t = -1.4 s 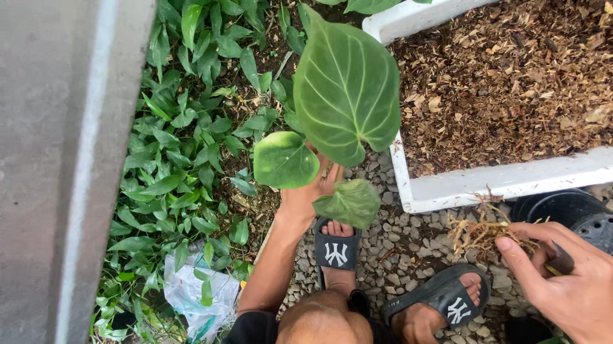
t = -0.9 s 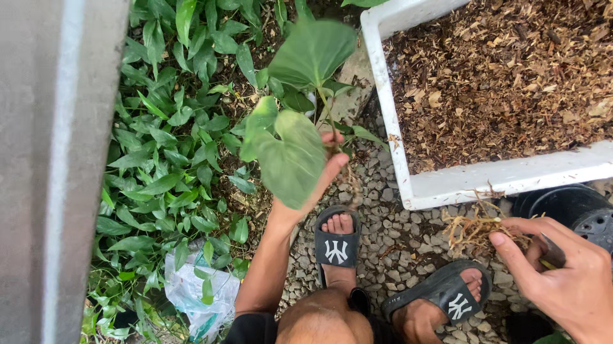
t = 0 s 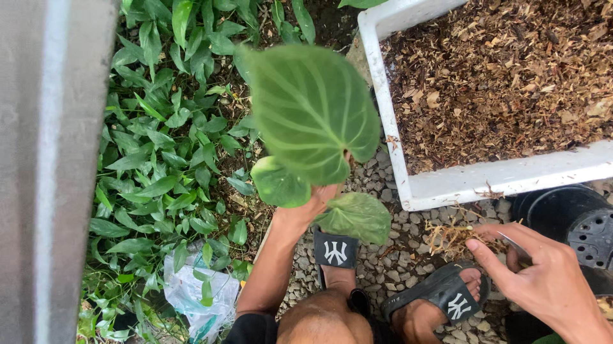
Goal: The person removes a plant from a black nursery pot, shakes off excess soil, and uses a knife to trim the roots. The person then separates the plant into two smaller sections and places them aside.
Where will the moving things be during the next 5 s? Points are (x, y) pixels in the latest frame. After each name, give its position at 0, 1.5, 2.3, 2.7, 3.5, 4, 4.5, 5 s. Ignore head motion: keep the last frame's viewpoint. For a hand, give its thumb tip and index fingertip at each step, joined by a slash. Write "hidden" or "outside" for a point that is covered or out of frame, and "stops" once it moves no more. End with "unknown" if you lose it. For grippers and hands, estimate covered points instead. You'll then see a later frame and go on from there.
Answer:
plant cutting with large pale-veined leaves: (319, 148) (336, 150) (338, 141) (354, 147) (265, 120) (319, 131) stops
clump of brown roots: (452, 239) (441, 251) (431, 271) (430, 271) (431, 268) (435, 236) (427, 236) (329, 218)
curved knife with yellow handle: (518, 252) (493, 255) (470, 270) (470, 269) (469, 268) (495, 243) (476, 259) (467, 256)
left hand: (333, 169)/(345, 150) (351, 169)/(354, 145) (357, 190)/(357, 165) (361, 192)/(361, 169) (296, 141)/(283, 125) (330, 164)/(318, 147) (429, 251)/(434, 226) (322, 210)/(322, 203)
right hand: (472, 246)/(479, 231) (457, 255)/(469, 240) (442, 274)/(452, 264) (443, 275)/(453, 264) (446, 273)/(454, 256) (454, 241)/(455, 233) (434, 251)/(432, 231) (431, 254)/(431, 229)

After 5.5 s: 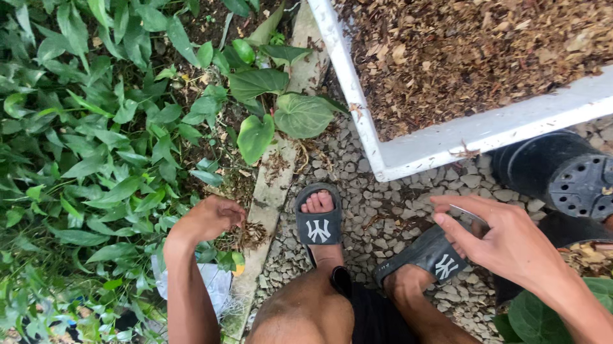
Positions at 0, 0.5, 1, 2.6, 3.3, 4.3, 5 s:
clump of brown roots: (249, 233) (266, 174) (282, 176) stops
curved knife with yellow handle: (473, 219) (465, 207) (459, 199) (559, 183) (592, 189) stops
black nursery pot: hidden hidden hidden outside (556, 119) (612, 67) outside
left hand: (247, 217)/(256, 211) (269, 166)/(264, 158) (382, 231)/(399, 190) (514, 185)/(546, 155) (565, 170)/outside (461, 3)/(493, 9) (461, 11)/outside
right hand: (433, 219)/(434, 202) (433, 210)/(432, 188) (454, 152)/(432, 137) unknown

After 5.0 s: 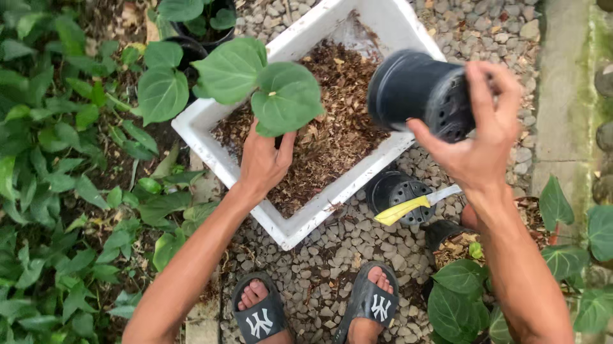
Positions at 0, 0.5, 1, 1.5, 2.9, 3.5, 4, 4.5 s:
curved knife with yellow handle: (419, 203) (419, 203) (419, 203) (392, 222) (339, 166) stops
black nursery pot: (423, 96) (518, 97) (472, 255) (397, 315) (386, 244) (412, 201) (399, 206) (399, 206)
small rooted plant with heart-shaped leaves: (268, 96) (272, 127) (263, 129) (249, 102) (265, 79) (297, 106) (364, 122) (361, 110)
left hand: (296, 124)/(295, 107) (312, 140)/(300, 100) (322, 139)/(310, 124) (295, 98)/(291, 94) (284, 82)/(283, 66) (313, 117)/(311, 82) (363, 178)/(367, 152) (347, 163)/(355, 133)
right hand: (435, 129)/(508, 59) (569, 96)/(574, 70) (472, 239)/(451, 196) (389, 311)/(366, 248) (389, 253)/(395, 185) (411, 217)/(429, 168) (376, 189)/(374, 171) (352, 148)/(346, 125)

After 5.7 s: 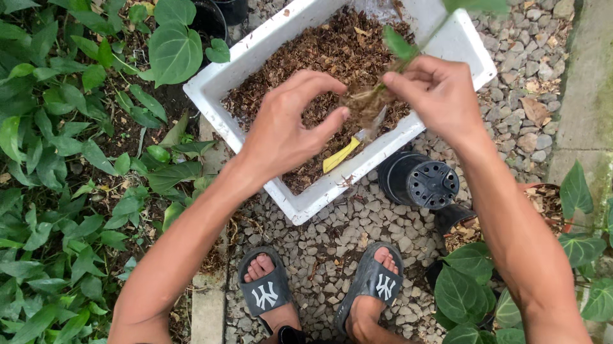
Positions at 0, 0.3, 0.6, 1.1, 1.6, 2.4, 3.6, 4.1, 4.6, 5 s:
curved knife with yellow handle: (356, 140) (356, 140) (356, 140) (356, 140) (356, 140) (356, 140) (356, 140) (356, 140) (335, 162) (327, 172)
small rooted plant with heart-shaped leaves: (402, 65) (404, 81) (416, 92) (420, 93) (410, 96) (371, 103) (367, 99) (349, 98) (299, 96) (321, 86)
left hand: (346, 116)/(345, 94) (368, 135)/(373, 100) (371, 155)/(378, 133) (377, 155)/(380, 144) (371, 165)/(376, 150) (361, 179)/(366, 161) (371, 161)/(368, 153) (361, 135)/(378, 115) (334, 109)/(322, 95) (337, 120)/(328, 109)
right hand: (387, 80)/(391, 80) (392, 100)/(385, 98) (393, 154)/(387, 121) (397, 162)/(398, 137) (394, 168)/(395, 135) (399, 173)/(391, 133) (397, 181)/(399, 147) (399, 154)/(388, 137) (320, 151)/(322, 148) (305, 98)/(289, 104)

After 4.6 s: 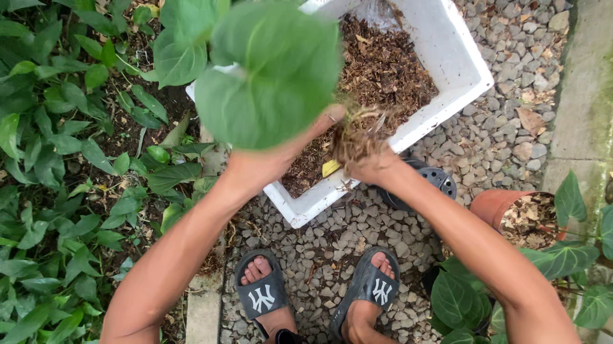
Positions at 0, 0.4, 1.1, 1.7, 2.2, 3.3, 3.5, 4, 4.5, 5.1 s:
curved knife with yellow handle: (334, 166) (327, 176) (424, 149) (534, 119) (461, 139) (465, 164) (465, 175) (456, 144) (449, 144) (423, 129)
small rooted plant with heart-shaped leaves: (302, 100) (323, 91) (315, 92) (306, 138) (317, 155) (324, 187) (323, 189) (326, 211) (327, 215) (326, 175)
left hand: (336, 113)/(324, 100) (339, 124)/(330, 113) (340, 136)/(327, 123) (343, 162)/(338, 139) (358, 183)/(354, 161) (368, 207)/(370, 187) (370, 207)/(371, 188) (370, 214)/(372, 194) (371, 221)/(373, 201) (374, 187)/(383, 158)
right hand: (320, 154)/(321, 152) (307, 102)/(290, 107) (301, 152)/(295, 143) (471, 158)/(458, 151) (372, 226)/(401, 179) (390, 217)/(402, 199) (388, 215)/(398, 202) (392, 211)/(401, 197) (398, 211)/(404, 201) (379, 188)/(382, 171)

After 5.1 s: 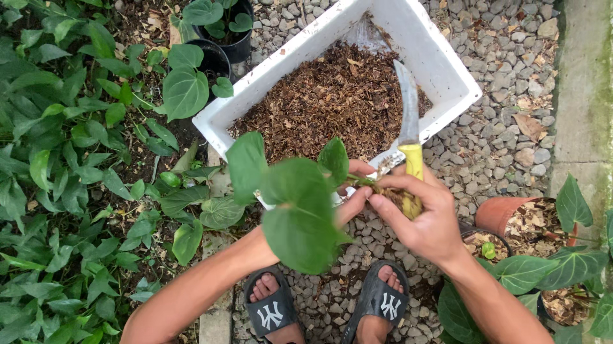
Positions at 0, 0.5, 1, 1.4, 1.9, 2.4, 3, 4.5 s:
curved knife with yellow handle: (410, 143) (407, 148) (412, 161) (418, 178) (420, 184) (421, 175) (428, 179) (407, 149)
small rooted plant with heart-shaped leaves: (324, 191) (318, 185) (316, 206) (312, 208) (309, 224) (313, 230) (312, 224) (325, 195)
left hand: (368, 201)/(376, 173) (366, 200)/(373, 170) (362, 206)/(367, 189) (359, 209)/(363, 186) (356, 213)/(370, 187) (352, 216)/(364, 197) (358, 218)/(370, 199) (369, 224)/(376, 196)
right hand: (376, 201)/(378, 185) (373, 204)/(375, 185) (371, 209)/(378, 190) (371, 209)/(374, 192) (372, 210)/(376, 196) (370, 211)/(377, 195) (374, 217)/(382, 202) (397, 219)/(393, 211)

